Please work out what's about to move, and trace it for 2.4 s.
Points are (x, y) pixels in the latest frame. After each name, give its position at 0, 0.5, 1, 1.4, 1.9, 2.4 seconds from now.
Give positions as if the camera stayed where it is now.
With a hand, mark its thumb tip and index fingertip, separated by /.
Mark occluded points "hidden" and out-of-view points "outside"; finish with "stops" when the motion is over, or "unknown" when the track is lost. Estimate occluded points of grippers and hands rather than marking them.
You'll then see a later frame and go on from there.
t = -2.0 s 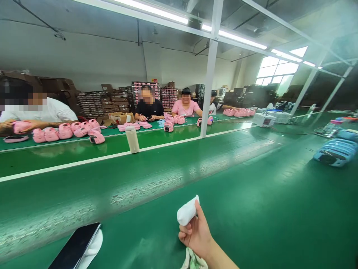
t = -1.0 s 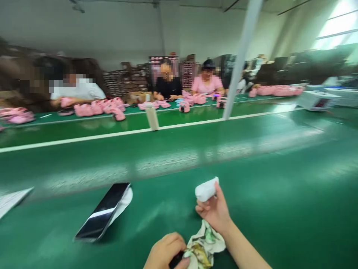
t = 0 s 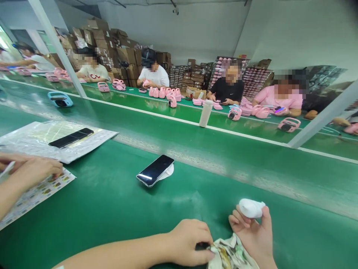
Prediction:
white glue tube: (252, 208) (249, 205) (247, 203) (250, 203) stops
left hand: (215, 261)/(213, 254) (216, 257)/(208, 250) (209, 251)/(204, 244) (214, 250)/(211, 249) (214, 248)/(211, 249) (211, 245)/(209, 247)
right hand: (261, 203)/(252, 212) (259, 201)/(249, 209) (260, 202)/(247, 207) (263, 200)/(249, 207) (264, 197)/(251, 205) (264, 199)/(245, 203)

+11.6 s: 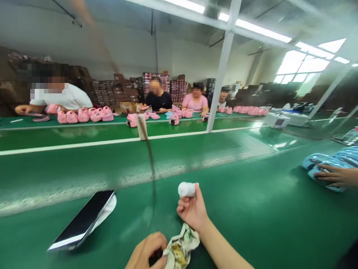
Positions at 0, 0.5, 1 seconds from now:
white glue tube: (188, 190) (199, 195) (188, 207)
crumpled stained rag: (181, 248) (166, 223) (163, 217)
left hand: (170, 255)/(163, 262) (154, 228)/(151, 232) (152, 229)/(147, 230)
right hand: (196, 184)/(187, 193) (208, 185)/(195, 198) (190, 202)/(187, 204)

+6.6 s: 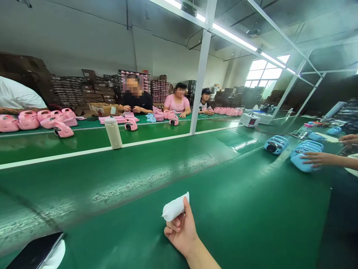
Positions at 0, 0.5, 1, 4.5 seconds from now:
white glue tube: (176, 207) (176, 209) (181, 213) (175, 216)
right hand: (185, 196)/(180, 218) (186, 200)/(181, 220) (186, 203)/(185, 219) (179, 214)/(178, 222)

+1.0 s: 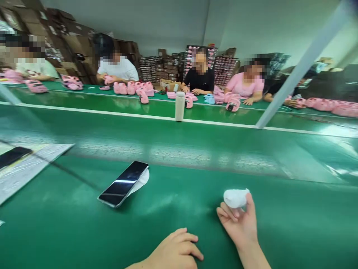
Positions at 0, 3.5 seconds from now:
left hand: outside (194, 264)/(187, 263)
right hand: (246, 192)/(239, 204) (243, 198)/(233, 203)

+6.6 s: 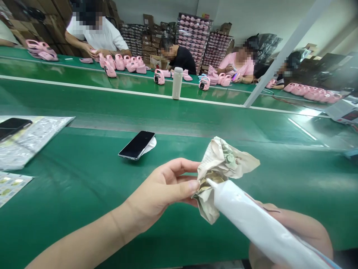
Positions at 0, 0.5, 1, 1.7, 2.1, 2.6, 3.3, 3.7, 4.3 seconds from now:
white glue tube: hidden (262, 204) (315, 214) (348, 253) (310, 236) (232, 152) (223, 151) (223, 151) (215, 152)
crumpled stained rag: (221, 172) (209, 170) (202, 166) (210, 206) (210, 206) (210, 206) hidden hidden hidden
left hand: (205, 187)/(206, 174) (201, 179)/(193, 176) (197, 172)/(189, 170) (228, 174)/(226, 172) (281, 199)/(282, 201) (203, 140)/(197, 145) (199, 117)/(192, 125) (197, 118)/(192, 128) (198, 117)/(188, 126)

